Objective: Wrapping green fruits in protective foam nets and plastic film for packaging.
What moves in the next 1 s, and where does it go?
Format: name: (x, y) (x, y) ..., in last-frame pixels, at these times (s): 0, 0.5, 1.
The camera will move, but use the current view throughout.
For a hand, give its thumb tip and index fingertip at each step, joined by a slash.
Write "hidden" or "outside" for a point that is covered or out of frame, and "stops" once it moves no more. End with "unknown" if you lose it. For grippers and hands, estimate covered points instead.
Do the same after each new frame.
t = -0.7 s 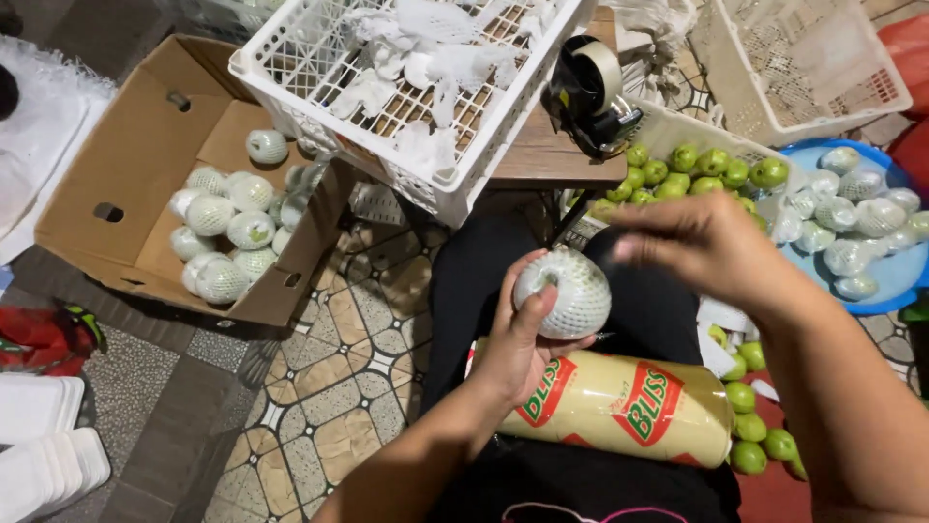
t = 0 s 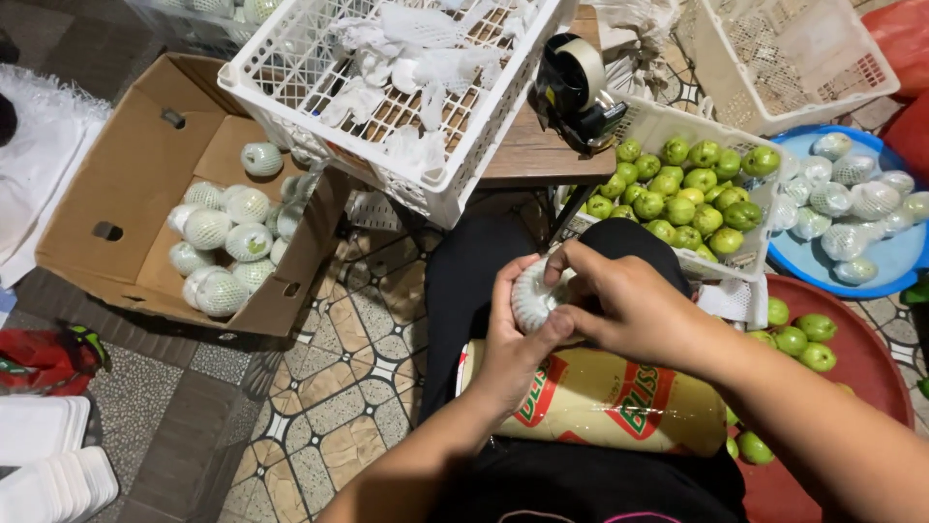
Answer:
right hand: (552, 320)/(554, 285) (860, 436)/(884, 454) (636, 414)/(647, 373)

